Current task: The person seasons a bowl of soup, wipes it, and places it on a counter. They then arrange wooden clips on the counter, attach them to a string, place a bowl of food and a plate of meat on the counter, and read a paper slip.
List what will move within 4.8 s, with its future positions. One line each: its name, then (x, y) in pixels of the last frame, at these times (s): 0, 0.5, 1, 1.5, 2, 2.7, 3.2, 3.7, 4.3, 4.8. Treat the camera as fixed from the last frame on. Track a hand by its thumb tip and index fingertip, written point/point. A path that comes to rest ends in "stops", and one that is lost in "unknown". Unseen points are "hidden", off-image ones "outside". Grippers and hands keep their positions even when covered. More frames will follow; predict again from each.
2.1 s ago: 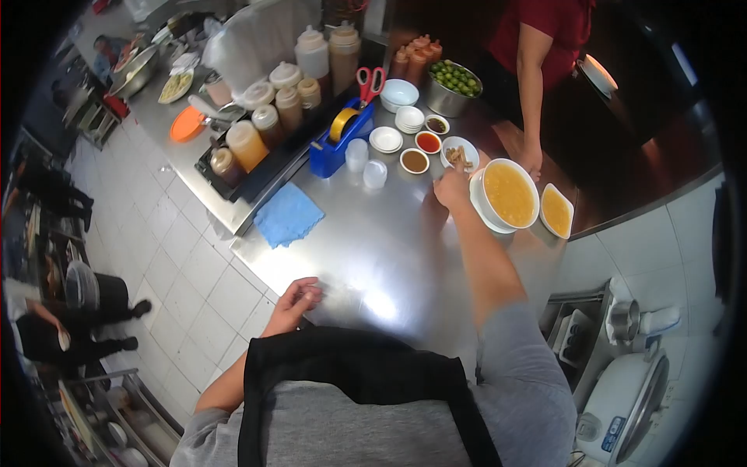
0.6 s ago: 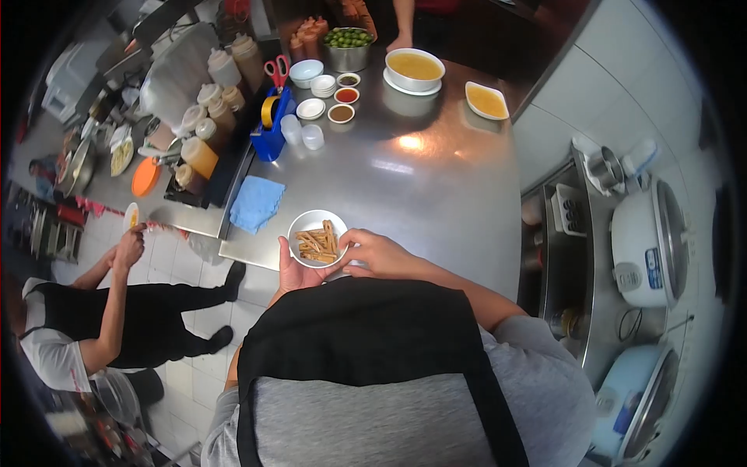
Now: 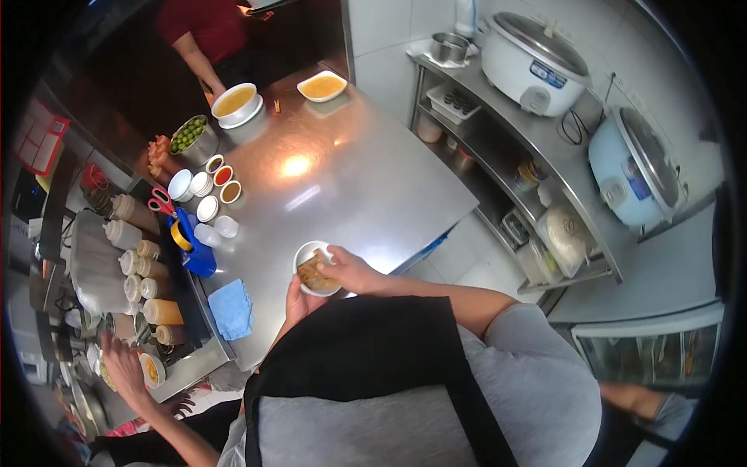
small white bowl: (316, 267) (321, 239) (302, 241) (264, 290) (262, 296) (263, 298) (268, 297) (268, 322) (262, 323) (263, 299)
bunch of wooden clips: (315, 273) (321, 252) (326, 233) (330, 209) (304, 238) (304, 238) (304, 238) (268, 269) (288, 251) (288, 251)
wooden clip: (277, 106) (277, 106) (277, 106) (277, 106) (277, 106) (271, 115) (332, 214) hidden hidden hidden
left hand: (295, 276)/(318, 259) (339, 243)/(305, 222) (315, 234)/(292, 228) (238, 304)/(255, 283) (235, 309)/(252, 284) (239, 313)/(252, 295) (244, 312)/(252, 293) (239, 347)/(249, 327) (254, 342)/(251, 319) (233, 324)/(246, 305)
right hand: (320, 268)/(330, 249) (326, 227)/(312, 230) (319, 215)/(312, 223) (334, 210)/(333, 200) (279, 227)/(270, 202) (275, 130)/(277, 124) (326, 201)/(321, 188) (270, 291)/(247, 272) (285, 344)/(268, 344) (280, 321)/(266, 319)

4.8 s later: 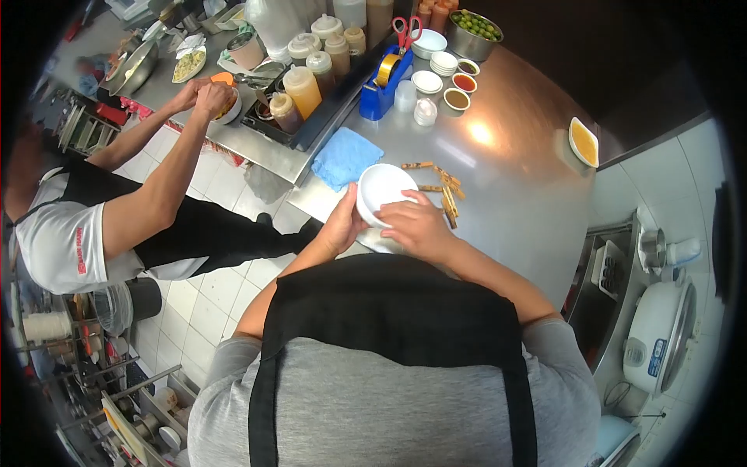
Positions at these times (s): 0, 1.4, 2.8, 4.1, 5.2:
small white bowl: (386, 194) (425, 37) (426, 39) (420, 53) (421, 52)
stack of white sauce dishes: (444, 63) (441, 60) (427, 78) stops
left hand: (352, 182)/(375, 182) (387, 207)/(383, 179) (387, 209)/(385, 180) (388, 208)/(384, 178) (360, 226)/(363, 208)
right hand: (387, 234)/(382, 219) (433, 66)/(444, 49) (437, 32)/(449, 32) (426, 58)/(431, 51) (457, 223)/(463, 215)

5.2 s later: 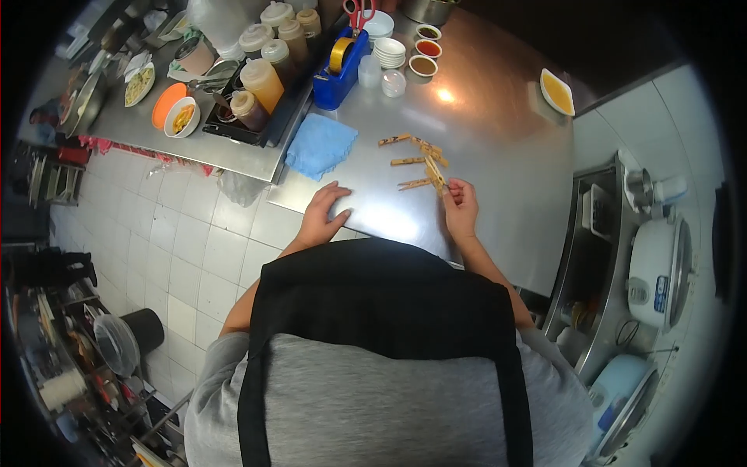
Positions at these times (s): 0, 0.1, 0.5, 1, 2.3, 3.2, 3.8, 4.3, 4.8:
wooden clip: hidden hidden hidden hidden (420, 160) (429, 201) (313, 188) (212, 183) (216, 163)
left hand: (348, 213)/(348, 194) (340, 227)/(343, 210) (295, 256)/(296, 241) (267, 272)/(266, 255) (231, 266)/(235, 257) (218, 204)/(225, 194) (215, 185)/(222, 178) (217, 189)/(219, 177) (216, 176)/(229, 161)
right hand: (445, 191)/(450, 183) (439, 197)/(445, 186) (420, 196)/(422, 183) (395, 218)/(412, 191) (420, 155)/(425, 159) (427, 219)/(434, 215) (186, 186)/(182, 183) (222, 189)/(242, 187) (210, 168)/(203, 151)

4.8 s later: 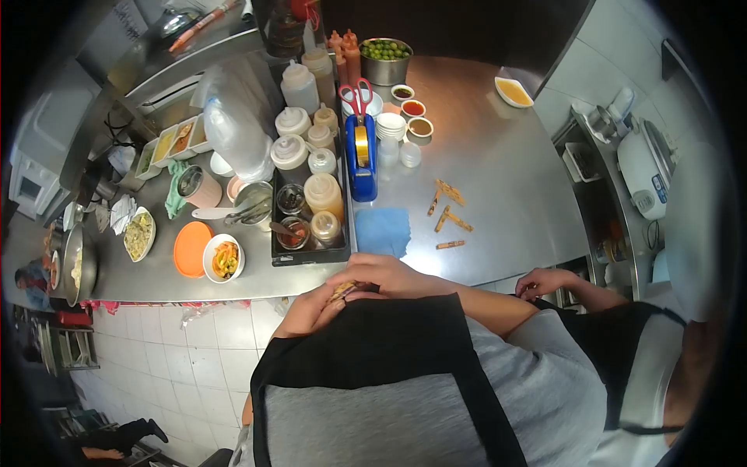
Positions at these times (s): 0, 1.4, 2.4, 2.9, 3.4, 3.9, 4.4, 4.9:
bunch of wooden clips: (449, 211) (449, 211) (449, 211) (449, 211) (449, 211) (449, 211) (449, 211) (440, 199)
wooden clip: (344, 291) (240, 381) (158, 350) (123, 269) hidden hidden hidden hidden
left hand: (341, 303)/(345, 284) (247, 379)/(245, 374) (157, 376)/(151, 359) (123, 353)/(119, 342) (128, 335)/(126, 340) (133, 330)/(131, 329) (164, 323)/(162, 324) (189, 341)/(186, 339)
right hand: (352, 298)/(336, 284) (234, 376)/(226, 366) (158, 353)/(155, 342) (126, 276)/(123, 262) (255, 392)/(263, 393) (263, 371)/(268, 371) (395, 266)/(447, 274) (414, 208)/(446, 191)

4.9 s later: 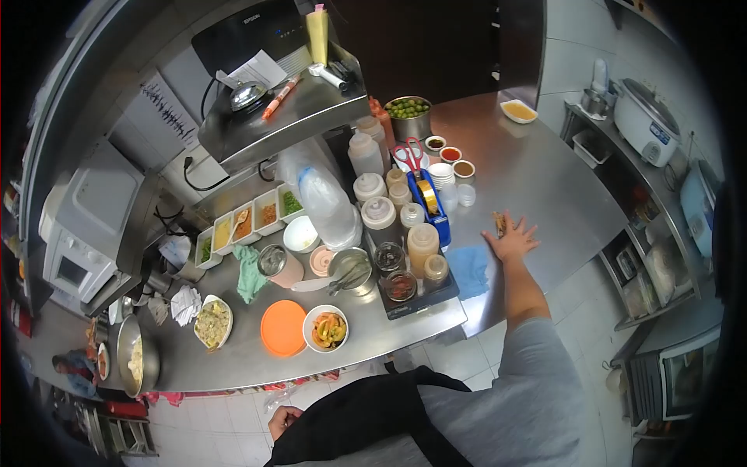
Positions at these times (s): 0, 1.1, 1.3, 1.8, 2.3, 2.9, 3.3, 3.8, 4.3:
bunch of wooden clips: (502, 224) (504, 225) (504, 225) (535, 210) (402, 243) (228, 360) (225, 362) (233, 358) (233, 358)
left hand: (302, 416)/(297, 415) (336, 431)/(332, 429) (337, 437)/(334, 437) (309, 420)/(310, 415) (304, 419)/(304, 415) (239, 452)/(235, 447) (222, 423)/(220, 420) (242, 425)/(236, 415) (210, 399)/(209, 387)
right hand: (488, 237)/(508, 214) (501, 238)/(499, 231) (504, 235)/(503, 229) (531, 206)/(534, 201) (408, 257)/(402, 236) (235, 370)/(230, 369) (224, 363)/(219, 358) (220, 379)/(217, 374) (240, 435)/(231, 428)

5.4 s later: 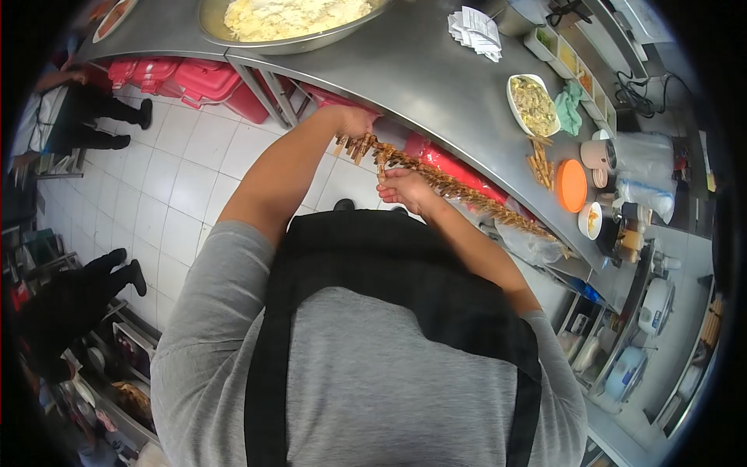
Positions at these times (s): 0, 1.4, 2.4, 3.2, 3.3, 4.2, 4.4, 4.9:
wooden clip: (382, 173) (367, 156) hidden hidden hidden hidden hidden hidden
string of wooden clips: (446, 184) (436, 187) (445, 190) (437, 169) (436, 167) (445, 167) (439, 163) (445, 163)
left hand: (357, 139)/(364, 141) (356, 141)/(358, 142) (369, 138)/(379, 135) (364, 146)/(382, 135) (364, 146)/(382, 133) (471, 214)/(477, 196) (499, 240)/(513, 222) (525, 253)/(534, 232)
right hand: (379, 178)/(380, 178) (362, 168)/(363, 172) (424, 169)/(423, 162) (520, 174)/(528, 151) (511, 169)/(520, 144) (540, 267)/(538, 260) (528, 277)/(525, 271) (534, 284)/(533, 282)

